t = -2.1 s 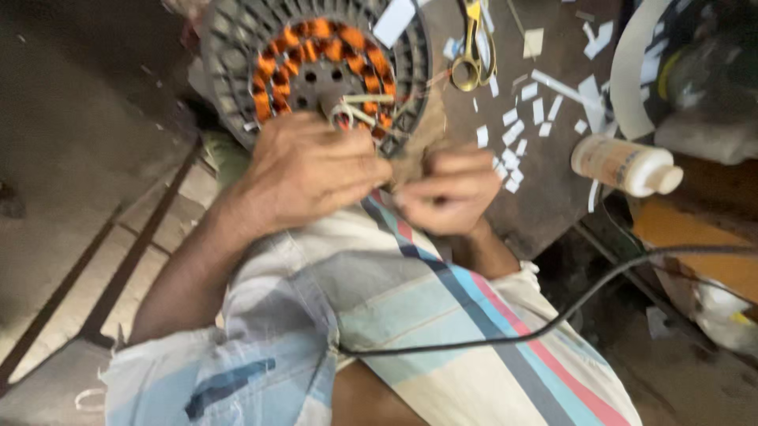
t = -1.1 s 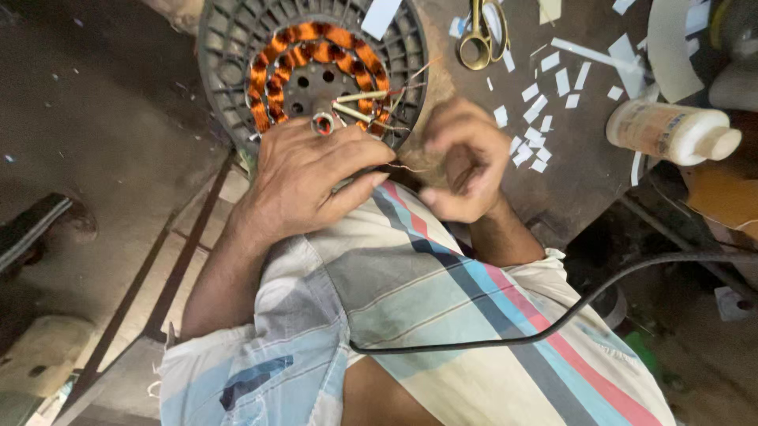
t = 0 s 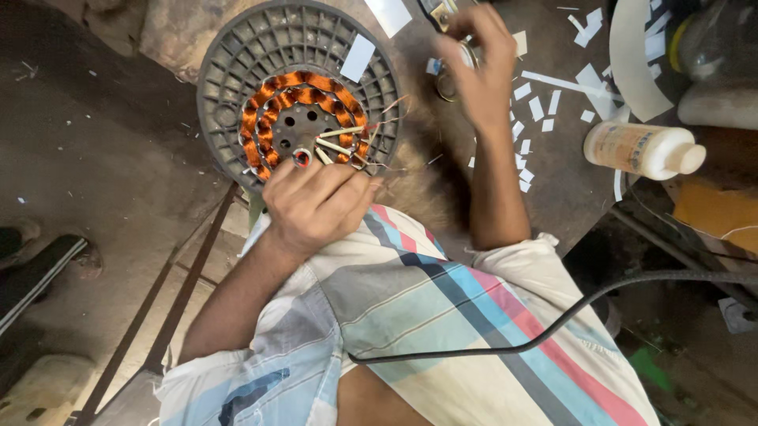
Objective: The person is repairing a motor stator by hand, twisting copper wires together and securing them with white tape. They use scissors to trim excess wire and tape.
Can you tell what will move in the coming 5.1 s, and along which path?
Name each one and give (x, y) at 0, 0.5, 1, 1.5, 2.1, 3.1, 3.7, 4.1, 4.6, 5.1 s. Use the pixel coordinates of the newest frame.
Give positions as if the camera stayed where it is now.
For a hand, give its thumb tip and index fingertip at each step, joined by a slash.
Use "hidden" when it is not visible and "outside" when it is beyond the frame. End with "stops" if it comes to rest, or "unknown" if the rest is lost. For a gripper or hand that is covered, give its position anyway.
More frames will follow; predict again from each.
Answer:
copper-wound motor stator: (303, 128) (276, 100) (274, 98) (276, 97) (275, 97) (263, 90) (260, 90) stops
gold-handled scissors: (445, 26) (445, 136) (365, 207) (347, 203) (370, 204) (418, 140) (406, 144) (422, 150) (405, 129) (406, 101)
left hand: (373, 179)/(360, 182) (306, 187)/(300, 190) (307, 201)/(299, 195) (309, 198)/(300, 195) (306, 200)/(303, 195) (338, 206)/(341, 195) (339, 201)/(342, 191) (356, 192)/(358, 187) (381, 199)/(383, 186) (379, 205)/(380, 191)
right hand: (434, 39)/(447, 27) (444, 58)/(461, 10) (361, 206)/(362, 202) (342, 197)/(320, 180) (318, 196)/(318, 189) (365, 165)/(357, 159) (350, 160)/(361, 152) (365, 151)/(375, 147) (394, 146)/(384, 137) (364, 139)/(369, 131)

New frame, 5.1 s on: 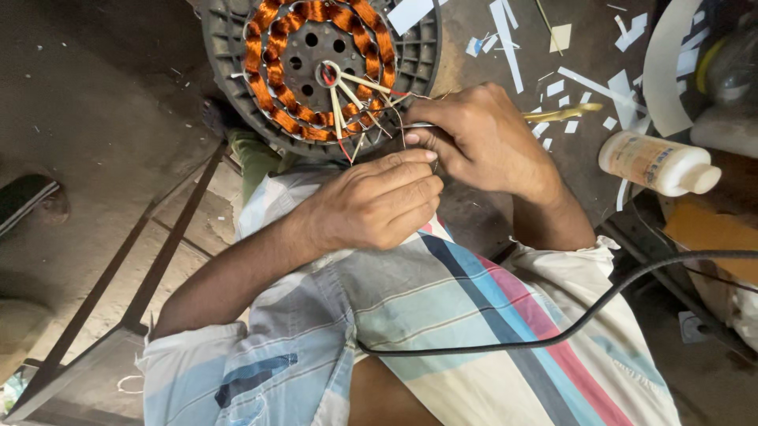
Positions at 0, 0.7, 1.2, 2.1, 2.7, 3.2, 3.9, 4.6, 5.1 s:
copper-wound motor stator: (320, 69) (326, 70) (326, 61) (312, 71) (314, 74) (320, 70) (304, 67) stops
gold-handled scissors: (503, 120) (495, 148) (486, 155) (473, 144) (473, 152) (467, 152) (465, 116) (471, 79) (467, 120)
left hand: (422, 208)/(427, 196) (422, 145)/(427, 126) (421, 121)/(426, 106) (384, 193)/(388, 191) stops
right hand: (412, 136)/(418, 128) (446, 136)/(445, 140) (437, 159)/(419, 150) (389, 164)/(396, 160) (384, 161)/(391, 161) (390, 163)/(380, 145) (427, 69)/(431, 82) (420, 46)/(424, 18) (462, 19)/(447, 6)

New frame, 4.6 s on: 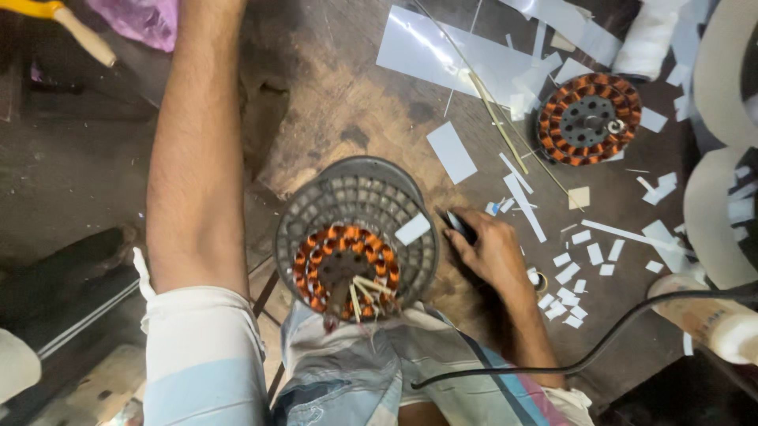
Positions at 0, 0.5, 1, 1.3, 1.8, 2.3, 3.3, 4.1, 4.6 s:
copper-wound motor stator: (346, 272) (346, 272) (368, 305) (362, 343) (355, 333) (348, 313) (345, 312) (363, 308) (364, 303)
round gray ribbed plastic stand: (355, 239) (355, 239) (385, 260) (376, 243) stops
gold-handled scissors: (497, 253) (488, 306) (495, 343) stops
right hand: (449, 231)/(454, 209) (477, 232)/(468, 213) (450, 293)/(468, 252) (409, 371)/(405, 352) (390, 340)/(386, 332) (373, 337)/(375, 322) (372, 320)/(376, 312) (391, 331)/(396, 325) (388, 324)/(394, 318)

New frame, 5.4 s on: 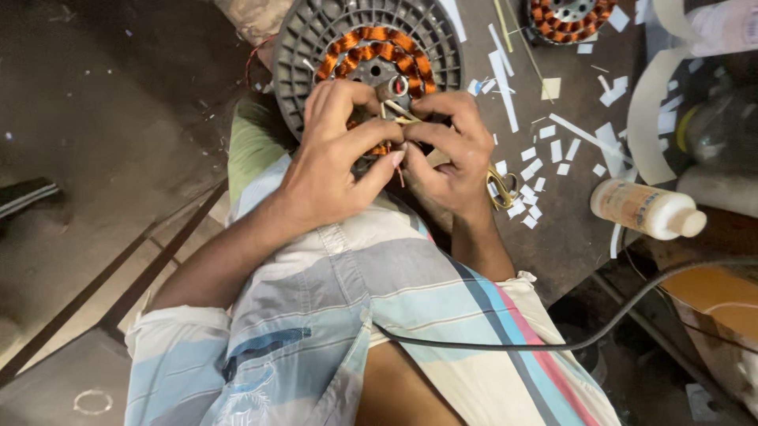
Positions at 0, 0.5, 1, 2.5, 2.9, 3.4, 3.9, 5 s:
copper-wound motor stator: (374, 88) (372, 87) (368, 84) (368, 77) (367, 72) (359, 74) stops
left hand: (391, 156)/(388, 133) (376, 121)/(377, 110) (362, 115)/(362, 105) (372, 141)/(374, 122) (363, 141)/(368, 122) (344, 123)/(353, 117) (346, 111)/(353, 109) (370, 149)/(364, 132)
right hand: (404, 143)/(406, 127) (391, 144)/(398, 127) (372, 130)/(380, 118) (383, 152)/(395, 127) (378, 190)/(389, 151) (373, 154)/(373, 133) (358, 142)/(371, 127) (372, 156)/(384, 147)

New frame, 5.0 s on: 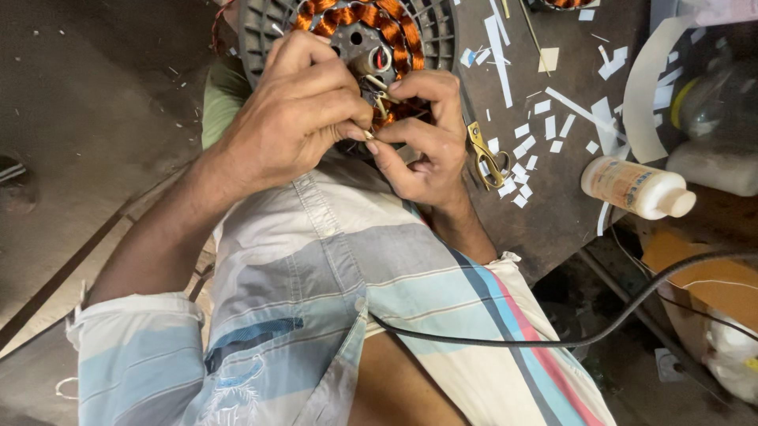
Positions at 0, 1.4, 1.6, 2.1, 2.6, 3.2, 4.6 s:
left hand: (369, 141)/(363, 123) (368, 142)/(348, 117) (369, 149)/(366, 107) (376, 110)/(383, 96) (370, 95)/(372, 83) (366, 100)/(377, 84) (401, 129)/(384, 107)
right hand: (369, 147)/(382, 137) (371, 140)/(381, 121) (403, 130)/(418, 96) (396, 124)/(403, 108) (373, 124)/(388, 101) (386, 118)/(393, 105) (398, 126)/(406, 107)

